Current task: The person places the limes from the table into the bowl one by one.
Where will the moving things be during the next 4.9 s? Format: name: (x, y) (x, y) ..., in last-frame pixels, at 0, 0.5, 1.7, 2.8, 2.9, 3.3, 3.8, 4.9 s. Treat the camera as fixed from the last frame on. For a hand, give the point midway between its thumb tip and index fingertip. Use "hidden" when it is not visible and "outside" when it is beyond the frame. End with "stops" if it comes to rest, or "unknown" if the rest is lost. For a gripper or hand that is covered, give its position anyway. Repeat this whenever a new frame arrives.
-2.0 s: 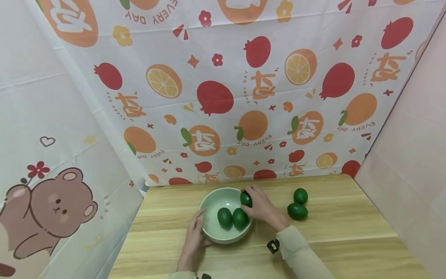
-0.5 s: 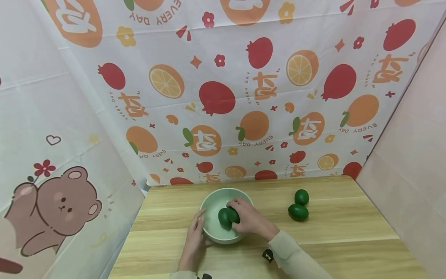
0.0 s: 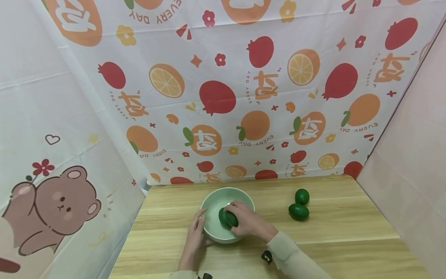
green lime: (231, 219) (230, 220) (229, 224) (231, 225) (231, 225) (229, 227) stops

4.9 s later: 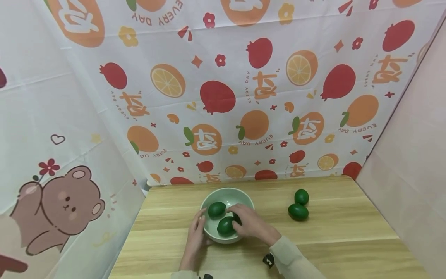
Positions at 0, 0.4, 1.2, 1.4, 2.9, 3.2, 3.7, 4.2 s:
right hand: (218, 218) (223, 211) (252, 194) (259, 194) (283, 211) (283, 211) (281, 212) (280, 213)

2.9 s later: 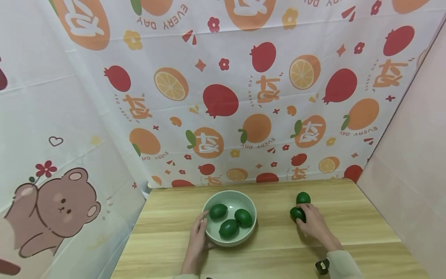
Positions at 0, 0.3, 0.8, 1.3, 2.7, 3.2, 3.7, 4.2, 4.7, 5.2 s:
green lime: (298, 215) (298, 214) (296, 215) (296, 216) (295, 214) (291, 205) (282, 196) (270, 191) (260, 193) (252, 193)
right hand: (286, 214) (286, 214) (284, 216) (284, 217) (282, 214) (278, 204) (268, 195) (256, 191) (246, 193) (238, 193)

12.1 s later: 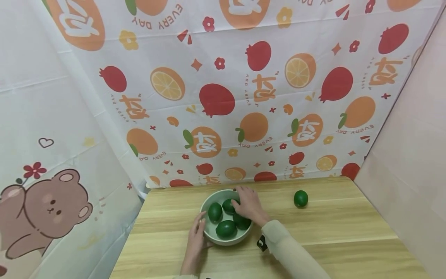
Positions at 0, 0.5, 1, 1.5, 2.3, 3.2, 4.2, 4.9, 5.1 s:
right hand: (221, 196) (242, 183) (263, 176) (276, 176) (283, 189) (285, 195) stops

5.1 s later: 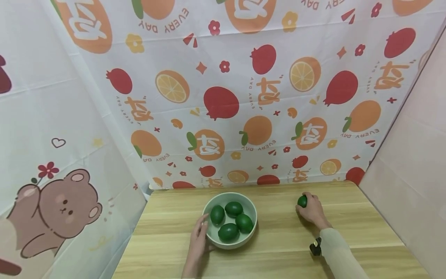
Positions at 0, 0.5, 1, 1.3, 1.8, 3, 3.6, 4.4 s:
green lime: (303, 201) (300, 199) (296, 195) (292, 194) (286, 192) (267, 189) (257, 194) (240, 203)
right hand: (289, 200) (286, 198) (281, 195) (278, 194) (270, 191) (250, 188) (239, 192) (222, 204)

